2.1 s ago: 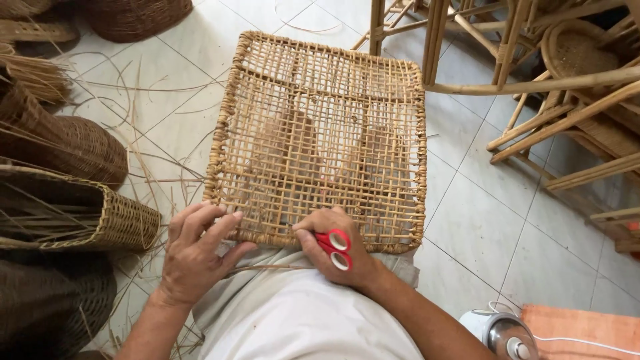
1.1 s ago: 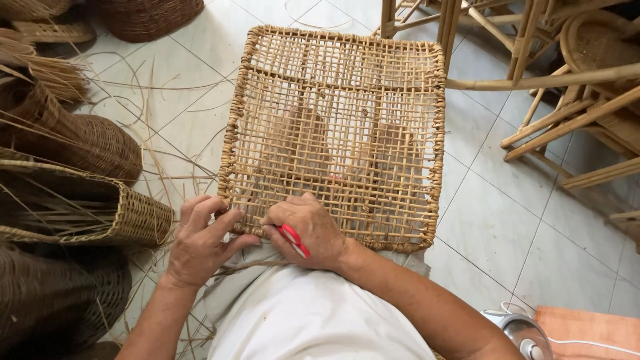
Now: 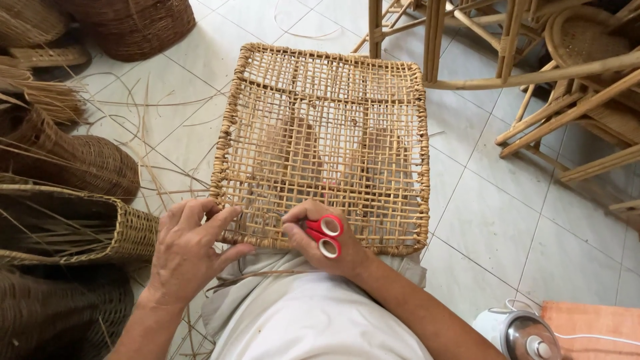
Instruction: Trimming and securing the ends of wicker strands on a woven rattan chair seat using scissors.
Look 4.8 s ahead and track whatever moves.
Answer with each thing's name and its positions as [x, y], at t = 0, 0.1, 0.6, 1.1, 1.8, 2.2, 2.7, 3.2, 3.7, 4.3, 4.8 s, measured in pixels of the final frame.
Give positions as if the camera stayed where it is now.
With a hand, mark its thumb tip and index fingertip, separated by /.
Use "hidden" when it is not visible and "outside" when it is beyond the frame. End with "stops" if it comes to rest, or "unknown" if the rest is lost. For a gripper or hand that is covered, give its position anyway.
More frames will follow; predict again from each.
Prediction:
square woven rattan chair seat: [323, 150] [322, 148] [325, 144] [323, 151] [317, 143] [316, 138] [316, 140] [312, 136] stops
red-handled scissors: [317, 232] [309, 233] [281, 236] [297, 239] [306, 239] [304, 236] [342, 233] [336, 242] [332, 243] [360, 246] [366, 248]
left hand: [253, 251]/[238, 207] [251, 250]/[237, 207] [256, 245]/[235, 209] [253, 248]/[233, 213] [252, 246]/[255, 212] [255, 245]/[254, 215] [263, 246]/[260, 207] [286, 249]/[285, 210] [285, 244]/[281, 216] [282, 249]/[279, 217] [282, 249]/[280, 215]
right hand: [288, 231]/[286, 224] [281, 236]/[277, 227] [259, 229]/[257, 225] [271, 234]/[266, 227] [283, 234]/[281, 227] [282, 232]/[281, 227] [317, 225]/[315, 215] [317, 232]/[314, 224] [312, 235]/[312, 230] [340, 235]/[339, 227] [343, 236]/[344, 228]

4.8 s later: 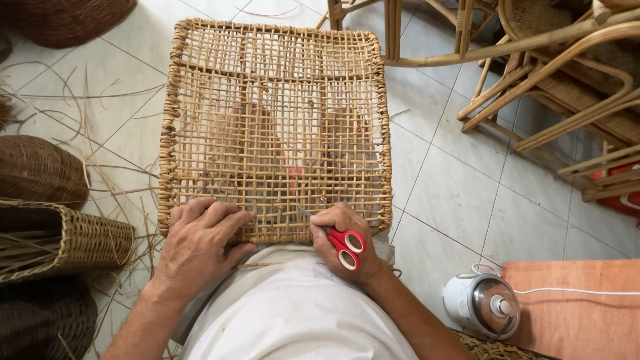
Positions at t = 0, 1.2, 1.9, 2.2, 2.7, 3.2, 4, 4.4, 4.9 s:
square woven rattan chair seat: [275, 132] [277, 133] [278, 142] [278, 144] [270, 135] [267, 137] [270, 132] [271, 131] [281, 149]
red-handled scissors: [338, 241] [337, 243] [410, 253] [400, 250] [342, 242] [343, 242] [328, 241] [328, 243] [374, 254]
left hand: [255, 249]/[250, 214] [257, 252]/[249, 218] [258, 254]/[251, 221] [260, 257]/[252, 220] [261, 253]/[246, 222] [286, 252]/[282, 208] [285, 245]/[278, 221] [286, 245]/[279, 223] [291, 260]/[288, 236]
right hand: [315, 231]/[315, 223] [314, 234]/[314, 226] [383, 241]/[371, 203] [380, 242]/[357, 242] [321, 236]/[313, 222] [316, 231]/[311, 229] [302, 226]/[306, 232] [300, 229]/[305, 235] [348, 242]/[343, 240]

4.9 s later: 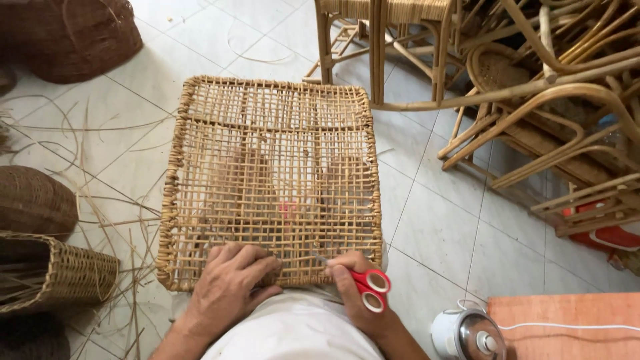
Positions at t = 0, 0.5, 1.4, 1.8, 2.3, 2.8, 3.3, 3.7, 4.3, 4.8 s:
square woven rattan chair seat: [272, 181] [277, 180] [273, 189] [267, 190] [265, 193] [268, 192] [259, 190] [253, 191] stops
red-handled scissors: [361, 282] [416, 252] [403, 241] [394, 227] [395, 234] [388, 228] [348, 255] [336, 253] stops
left hand: [281, 289]/[278, 265] [287, 292]/[284, 267] [293, 296]/[286, 269] [297, 291]/[288, 265] [293, 296]/[283, 257] [285, 286]/[277, 252] [283, 273]/[272, 246] [298, 269]/[285, 244] [297, 273]/[287, 249] [297, 273]/[283, 242]
right hand: [336, 270]/[331, 268] [401, 237]/[392, 231] [389, 226]/[379, 222] [377, 214]/[371, 210] [379, 220]/[370, 218] [373, 215]/[364, 214] [324, 247]/[318, 241] [315, 244]/[310, 243] [310, 239]/[312, 249] [311, 241]/[312, 250]

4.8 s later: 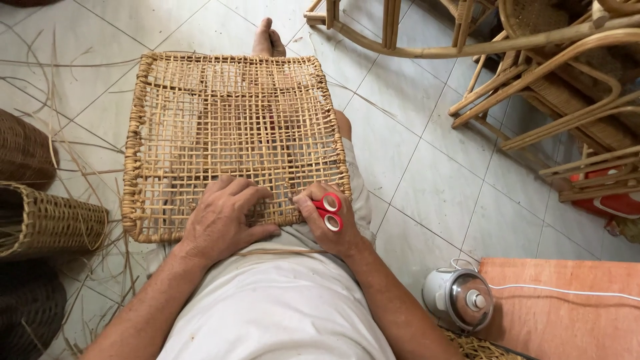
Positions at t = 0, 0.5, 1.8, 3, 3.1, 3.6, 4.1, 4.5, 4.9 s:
square woven rattan chair seat: [235, 141] [230, 137] [231, 138] [231, 138] [230, 139] [228, 144] [221, 143] stops
red-handled scissors: [323, 208] [365, 192] [326, 209] [330, 202] [330, 202] [326, 204] [356, 213] [348, 217] [341, 216]
left hand: [281, 231]/[268, 197] [279, 228]/[266, 200] [274, 219]/[272, 206] [273, 220]/[271, 214] [275, 222]/[270, 216] [293, 222]/[284, 201] [296, 230]/[286, 201] [298, 235]/[291, 204] [295, 236]/[293, 202]
right hand: [297, 199]/[298, 208] [349, 177]/[334, 180] [304, 197]/[302, 197] [308, 192]/[305, 195] [307, 192]/[304, 196] [303, 194]/[305, 202] [327, 198]/[322, 204] [322, 199]/[318, 208] [318, 199]/[321, 209]

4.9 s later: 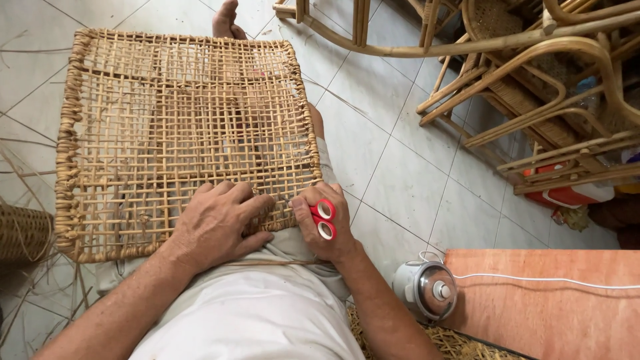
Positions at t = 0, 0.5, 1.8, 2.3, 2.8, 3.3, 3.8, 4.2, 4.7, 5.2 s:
square woven rattan chair seat: [188, 137] [188, 139] [292, 232] [283, 214] [198, 141] [199, 135] [204, 136] [216, 136] [223, 139] [228, 142]
red-handled scissors: [317, 215] [353, 205] [391, 307] [385, 282] [350, 215] [345, 221] [373, 223] [342, 255] [349, 248] [381, 178]
left hand: [269, 236]/[268, 201] [269, 237]/[264, 206] [348, 313]/[354, 294] [340, 289]/[341, 279] [287, 231]/[293, 207] [289, 231]/[293, 209] [234, 237]/[229, 199] [158, 253]/[152, 232] [143, 244]/[132, 218] [91, 172]/[105, 159]
right hand: [293, 199]/[296, 209] [333, 190]/[318, 201] [373, 291]/[376, 302] [367, 269]/[364, 276] [328, 203]/[321, 210] [321, 205]/[318, 217] [355, 209]/[344, 215] [317, 239]/[314, 241] [322, 231]/[319, 232] [366, 162]/[355, 163]

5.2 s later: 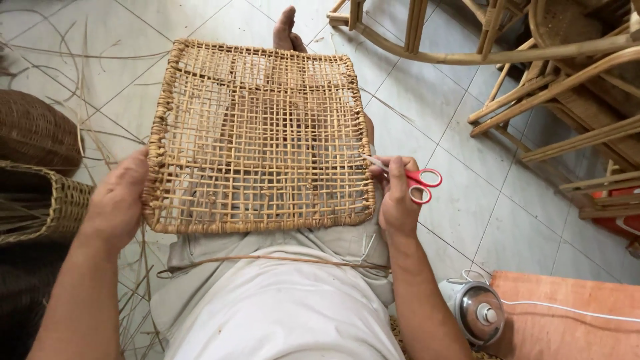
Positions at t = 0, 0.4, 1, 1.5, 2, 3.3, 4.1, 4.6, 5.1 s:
square woven rattan chair seat: [261, 136] [272, 148] [262, 157] [251, 159] [247, 152] [259, 151] [257, 156] [267, 151] [267, 151]
red-handled scissors: [411, 179] [434, 201] [407, 227] [408, 238] [392, 229] [358, 235] [357, 235] [353, 229] [332, 225]
left hand: [138, 159]/[151, 149] [170, 203]/[176, 172] [247, 234]/[240, 184] [337, 262]/[334, 216] [328, 259]/[330, 220] [309, 254]/[298, 217] [305, 257]/[299, 221] [287, 249]/[277, 213] [287, 246]/[275, 216]
right hand: [396, 161]/[385, 163] [423, 179]/[409, 179] [387, 207]/[375, 206] [387, 216]/[371, 221] [367, 212]/[365, 227] [335, 215]/[343, 228] [332, 216]/[337, 230] [325, 212]/[321, 222] [308, 210]/[310, 221]

